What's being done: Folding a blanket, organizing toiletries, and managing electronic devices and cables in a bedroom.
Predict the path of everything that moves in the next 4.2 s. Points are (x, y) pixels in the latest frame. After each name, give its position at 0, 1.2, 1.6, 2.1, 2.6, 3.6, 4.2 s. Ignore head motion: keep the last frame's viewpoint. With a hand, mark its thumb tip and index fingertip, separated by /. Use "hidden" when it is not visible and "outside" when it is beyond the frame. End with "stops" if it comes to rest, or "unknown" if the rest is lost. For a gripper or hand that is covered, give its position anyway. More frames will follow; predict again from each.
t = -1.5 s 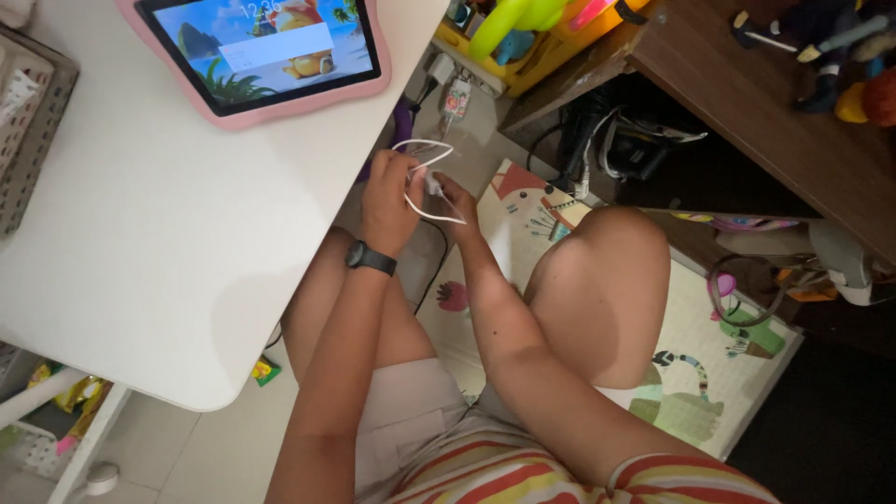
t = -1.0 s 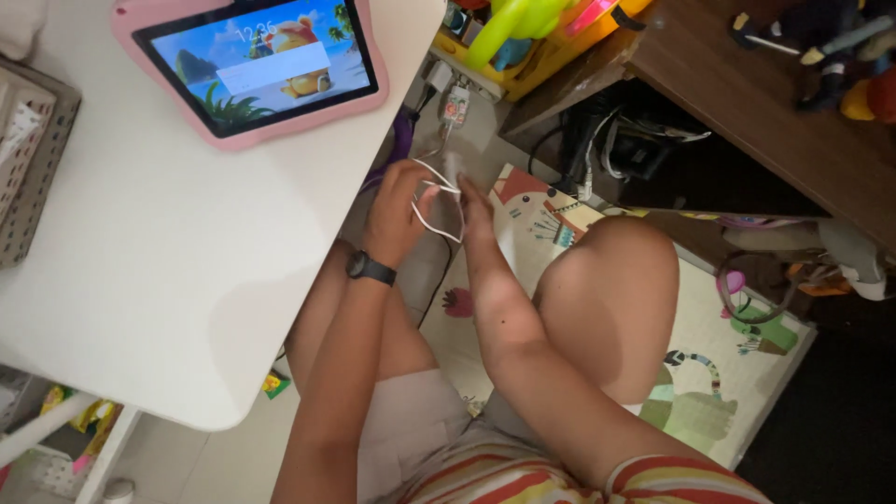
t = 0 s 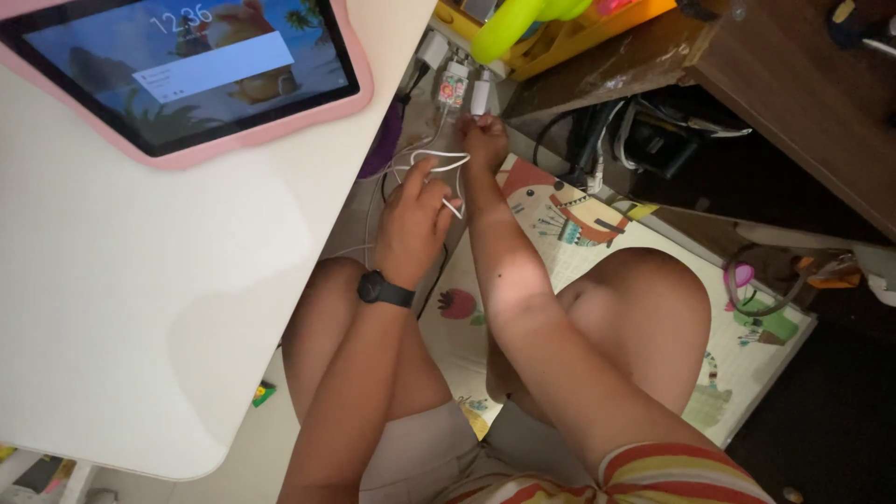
plain white charger with cable: (462, 147) (451, 145) (453, 149) (471, 190) (497, 220) (450, 222) (502, 198)
left hand: (454, 205)/(444, 196) (443, 212)/(439, 193) (460, 216)/(454, 201) (457, 216)/(452, 187) (473, 167)/(502, 182) (434, 124)/(448, 98) (500, 274)/(503, 234)
right hand: (469, 114)/(479, 122) (467, 86)/(489, 86) (448, 101)/(443, 143) (485, 127)/(498, 176) (532, 191)/(520, 229) (461, 255)/(434, 241) (516, 27)/(446, 40)

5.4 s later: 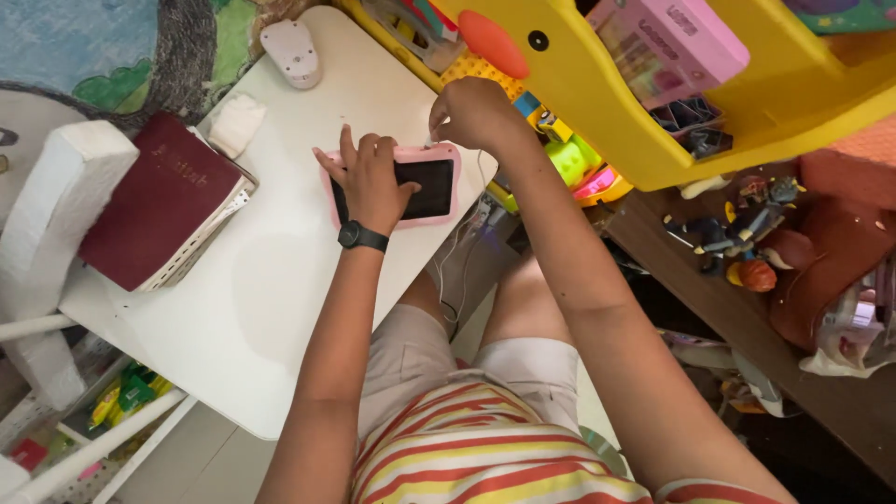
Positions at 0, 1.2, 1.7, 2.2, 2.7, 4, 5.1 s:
tablet in pink case: (399, 188) (396, 182) (393, 183) (386, 184) (355, 96) (334, 97) (334, 97)
plain white charger with cable: (479, 175) (466, 213) (488, 170) stops
left hand: (413, 190)/(393, 148) (414, 184)/(395, 143) (409, 185)/(382, 131) (329, 197)/(323, 182) (295, 124)/(291, 102) (411, 242)/(410, 215) (430, 245)/(418, 212)
right hand: (444, 136)/(438, 130) (438, 135)/(434, 136) (430, 135)/(427, 105) (451, 185)/(453, 174) (421, 85)/(423, 67) (428, 228)/(415, 200) (479, 232)/(482, 227)

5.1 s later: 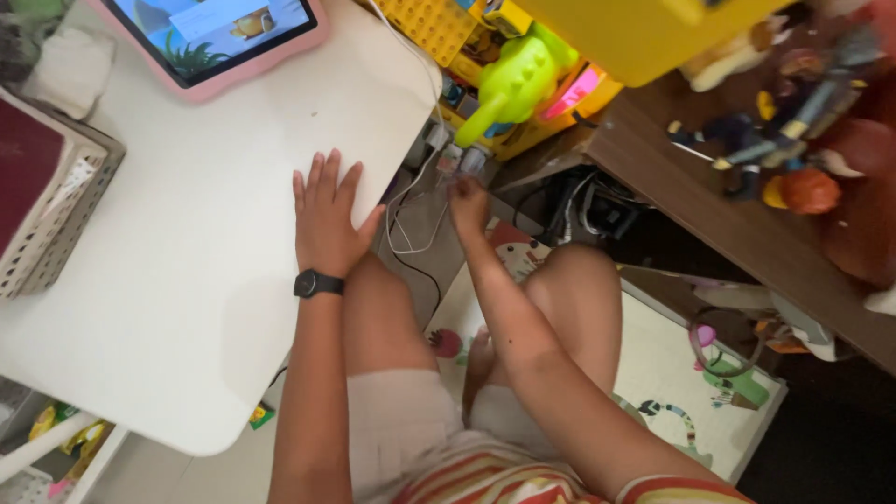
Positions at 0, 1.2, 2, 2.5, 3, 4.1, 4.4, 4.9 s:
patterned charger with pale pink cable: (449, 162) (445, 168) (496, 181) outside hidden hidden hidden outside
left hand: (380, 208)/(357, 164) (386, 205)/(361, 168) (466, 251)/(445, 194) outside/(769, 465) unknown
right hand: (454, 183)/(458, 176) (426, 194)/(418, 195) (529, 200)/(510, 201) outside unknown

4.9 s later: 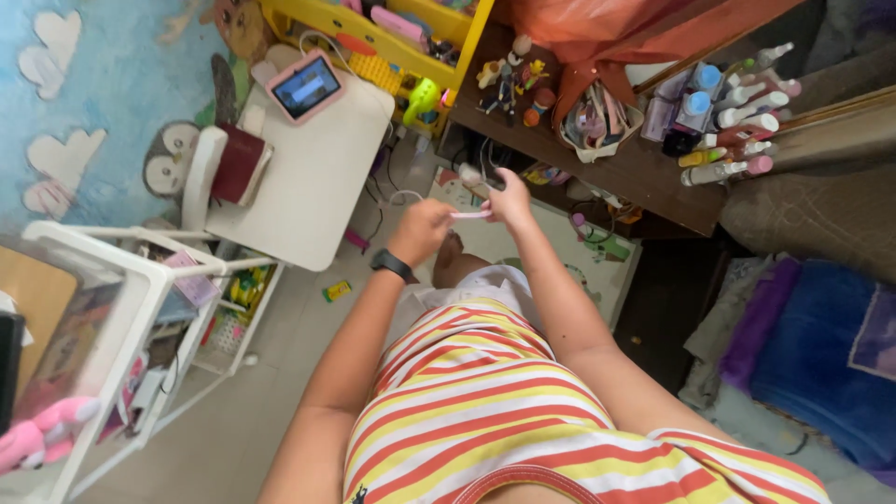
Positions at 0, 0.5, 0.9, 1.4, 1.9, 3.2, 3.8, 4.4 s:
patterned charger with pale pink cable: (469, 210) (462, 241) (450, 211) (444, 189) (426, 165) (434, 161) (418, 147) (407, 139)
left hand: (450, 219)/(453, 212) (450, 235)/(448, 236) (452, 216)/(443, 218) (432, 194)/(428, 198) (391, 175)/(393, 187) (413, 162)/(409, 168) (398, 152)/(393, 161) (367, 160)/(375, 174)
right hand: (494, 194)/(493, 178) (474, 238)/(469, 246) (464, 195)/(456, 212) (460, 174)/(467, 196) (465, 150)/(468, 170) (457, 149)/(461, 169) (447, 144)/(448, 159) (439, 130)/(450, 143)

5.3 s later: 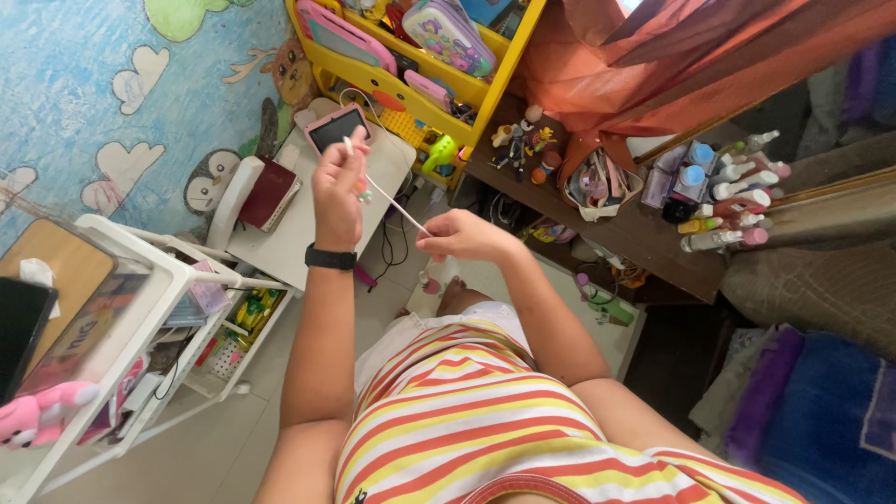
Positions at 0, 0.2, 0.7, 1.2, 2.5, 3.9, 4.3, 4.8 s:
patterned charger with pale pink cable: (396, 206) (410, 216) (425, 201) (409, 182) (441, 228) (392, 185) (435, 188) (433, 213)
left hand: (353, 149)/(361, 152) (398, 173)/(404, 173) (419, 201)/(438, 212) (390, 163)/(409, 139) (439, 233)/(456, 237) (388, 171)/(386, 141) (433, 202)/(444, 197) (425, 214)/(446, 203)
right hand: (419, 245)/(423, 251) (428, 236)/(431, 242) (441, 190)/(443, 195) (437, 190)/(432, 199) (448, 211)/(456, 219) (424, 226)/(425, 238) (450, 190)/(465, 197) (446, 183)/(459, 182)

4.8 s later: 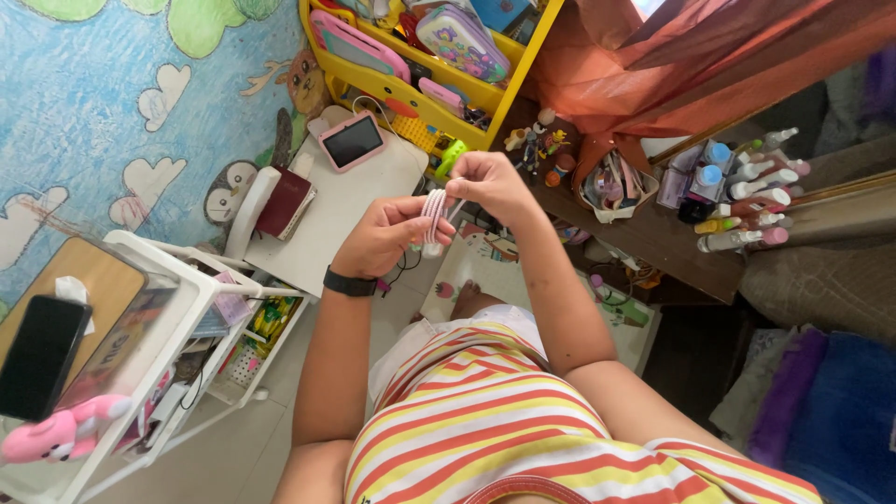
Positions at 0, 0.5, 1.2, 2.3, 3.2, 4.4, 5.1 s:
patterned charger with pale pink cable: (434, 218) (391, 180) (384, 168) (441, 202) (425, 197) (417, 197) (431, 216)
left hand: (425, 219)/(446, 208) (382, 180)/(392, 154) (383, 168)/(387, 150) (437, 212)/(455, 189) (428, 207)/(439, 194) (420, 205)/(417, 193) (417, 224)/(440, 220)
right hand: (446, 189)/(459, 187) (419, 202)/(414, 218) (421, 240)/(422, 235) (454, 165)/(456, 169) (441, 169)/(439, 174) (439, 219)/(441, 214) (441, 218)/(435, 190)

